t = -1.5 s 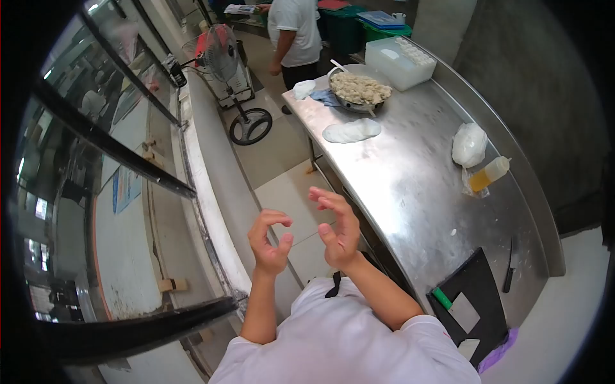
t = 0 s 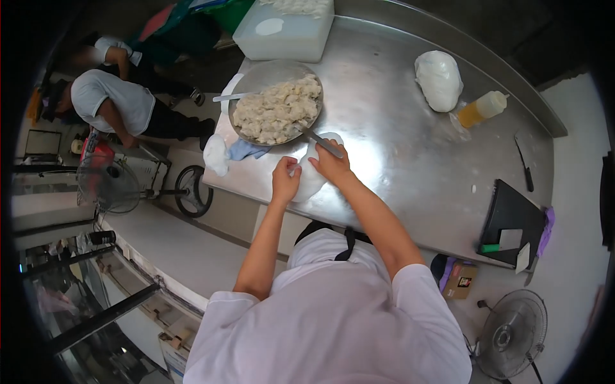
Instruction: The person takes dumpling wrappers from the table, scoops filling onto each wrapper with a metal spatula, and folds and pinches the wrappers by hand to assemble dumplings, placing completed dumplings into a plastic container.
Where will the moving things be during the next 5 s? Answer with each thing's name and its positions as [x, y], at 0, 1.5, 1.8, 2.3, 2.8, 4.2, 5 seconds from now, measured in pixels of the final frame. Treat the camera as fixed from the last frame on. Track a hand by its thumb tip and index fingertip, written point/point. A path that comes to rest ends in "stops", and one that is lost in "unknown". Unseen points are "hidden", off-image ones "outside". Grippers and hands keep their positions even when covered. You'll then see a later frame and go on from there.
round white dumpling wrapper: hidden hidden hidden [329, 139] [366, 138] [360, 187] [356, 223]
left hand: [299, 164]/[295, 159] [308, 158]/[306, 155] [308, 157]/[306, 154] [310, 156]/[307, 152] [333, 177]/[332, 171] [324, 175]/[360, 166] [323, 168]/[380, 179]
right hand: [314, 157]/[319, 148] [321, 149]/[321, 148] [319, 149]/[322, 144] [335, 129]/[335, 126] [371, 130]/[370, 120] [392, 175]/[377, 169] [359, 220]/[356, 205]

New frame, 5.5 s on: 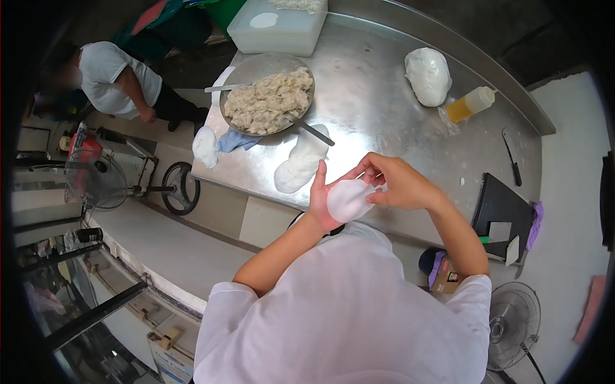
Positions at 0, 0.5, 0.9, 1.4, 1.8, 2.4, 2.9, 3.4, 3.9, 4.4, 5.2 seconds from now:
round white dumpling wrapper: [350, 200] [360, 198] [364, 187] [355, 163] [343, 158] [343, 156] [353, 164] [358, 169] [362, 163] [346, 160] [323, 152]
left hand: [320, 155]/[373, 158] [325, 162]/[372, 176] [325, 161]/[370, 164] [309, 156]/[356, 144] [304, 158]/[346, 142] [307, 155]/[344, 139] [311, 154]/[353, 143] [335, 155]/[359, 143] [314, 158]/[363, 145] [316, 185]/[344, 142] [281, 172]/[324, 142]
right hand: [372, 196]/[363, 177] [376, 196]/[370, 172] [380, 171]/[380, 150] [346, 189]/[361, 178] [343, 181]/[350, 177] [341, 179]/[346, 176] [372, 169]/[384, 163] [374, 172]/[378, 164] [382, 156]/[386, 145] [374, 149]/[376, 138] [324, 185]/[331, 180]

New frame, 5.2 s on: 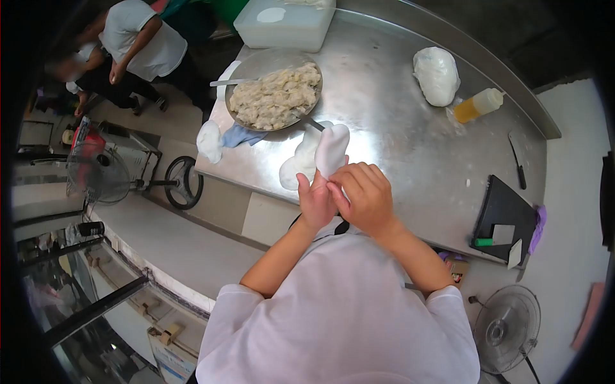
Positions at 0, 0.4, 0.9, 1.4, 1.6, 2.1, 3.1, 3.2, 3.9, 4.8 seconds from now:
round white dumpling wrapper: [332, 150] [333, 153] [365, 194] [370, 189] [365, 182] [363, 199] [379, 204] [380, 204] [342, 198] [293, 169]
flat metal spatula: [313, 123] [313, 123] [313, 123] [313, 123] [313, 123] [313, 123] [313, 123] [313, 123] [311, 122] [318, 94]
left hand: [288, 169]/[333, 139] [298, 169]/[332, 144] [323, 182]/[363, 181] [353, 202]/[372, 177] [332, 172]/[367, 164] [333, 152]/[391, 168] [349, 167]/[387, 185] [350, 167]/[387, 185] [304, 179]/[344, 181] [261, 163]/[292, 154]
right hand: [332, 184]/[339, 179] [332, 185]/[338, 179] [402, 176]/[386, 169] [387, 188]/[386, 182] [387, 183]/[387, 181] [378, 198]/[379, 192] [399, 194]/[404, 189] [405, 189]/[408, 185] [314, 135]/[319, 117] [341, 88]/[339, 91]

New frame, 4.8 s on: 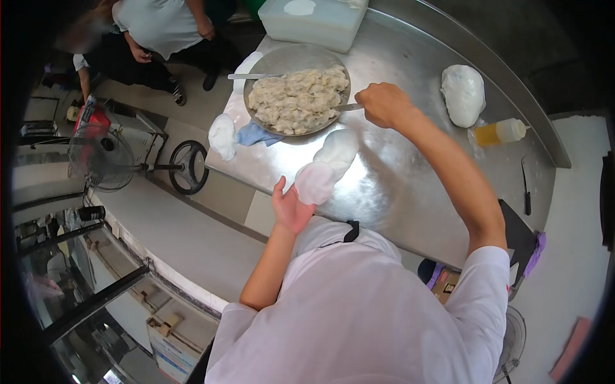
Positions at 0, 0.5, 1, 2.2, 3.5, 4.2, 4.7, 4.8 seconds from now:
round white dumpling wrapper: [314, 182] [311, 178] [312, 156] [325, 158] [317, 159] stops
flat metal spatula: [350, 108] [352, 114] [354, 133] [354, 157] [344, 129] [339, 154] [345, 163] [346, 165]
left hand: [281, 173]/[314, 165] [279, 170]/[309, 158] [274, 147]/[310, 134] [290, 143]/[328, 130] [293, 145]/[319, 141] [281, 144]/[320, 137] [279, 149]/[320, 133] [279, 151]/[318, 134]
right hand: [375, 104]/[371, 106] [374, 117]/[372, 120] [381, 136]/[377, 138] [402, 177]/[387, 166] [369, 130]/[364, 130] [386, 162]/[369, 154] [396, 188]/[377, 174] [393, 194]/[376, 179]

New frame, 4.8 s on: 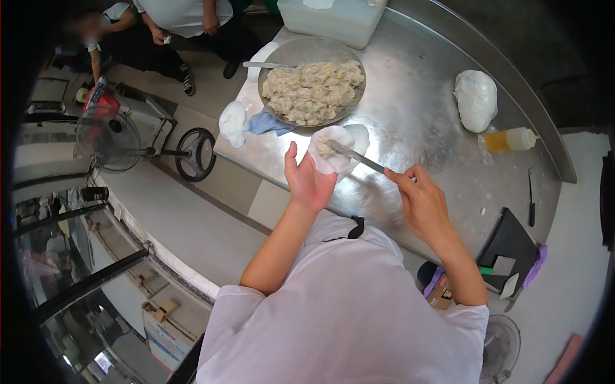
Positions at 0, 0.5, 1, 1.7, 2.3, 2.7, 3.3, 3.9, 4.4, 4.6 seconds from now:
round white dumpling wrapper: [331, 150] [325, 158] [320, 166] [315, 165] [321, 168] [316, 169] [317, 167] [319, 140] [315, 135] [315, 135]
flat metal spatula: [358, 157] [358, 172] [364, 112] [355, 104] [360, 101] [371, 98] [367, 111] [365, 123] [358, 135] [342, 145]
right hand: [403, 190]/[387, 173] [403, 198]/[384, 180] [397, 113]/[391, 113] [376, 102]/[377, 106] [378, 99]/[379, 104] [394, 94]/[389, 97] [393, 105]/[383, 107] [398, 123]/[393, 121] [404, 153]/[382, 138] [389, 160]/[371, 145]

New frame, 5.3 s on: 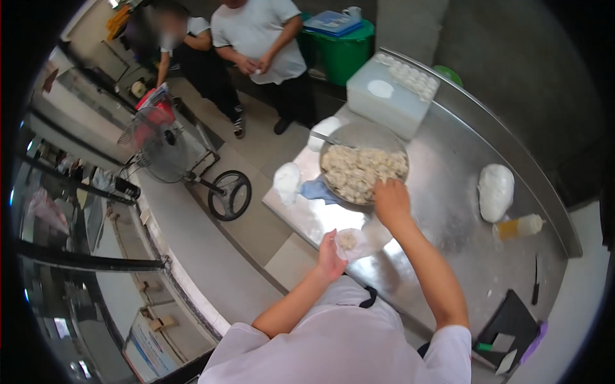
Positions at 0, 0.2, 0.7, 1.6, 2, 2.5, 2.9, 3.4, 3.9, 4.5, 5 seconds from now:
round white dumpling wrapper: [349, 243] [351, 249] [400, 305] [412, 382] outside outside outside outside outside outside outside
flat metal spatula: [378, 192] [394, 209] [394, 209] hidden hidden hidden hidden hidden hidden hidden hidden
left hand: [333, 227]/[354, 226] [339, 233]/[357, 232] [388, 285]/[411, 289] [415, 366]/[426, 373] outside outside outside outside outside outside outside
right hand: [381, 194]/[379, 184] [410, 223]/[417, 204] [415, 329]/[430, 324] outside outside outside outside outside outside outside outside

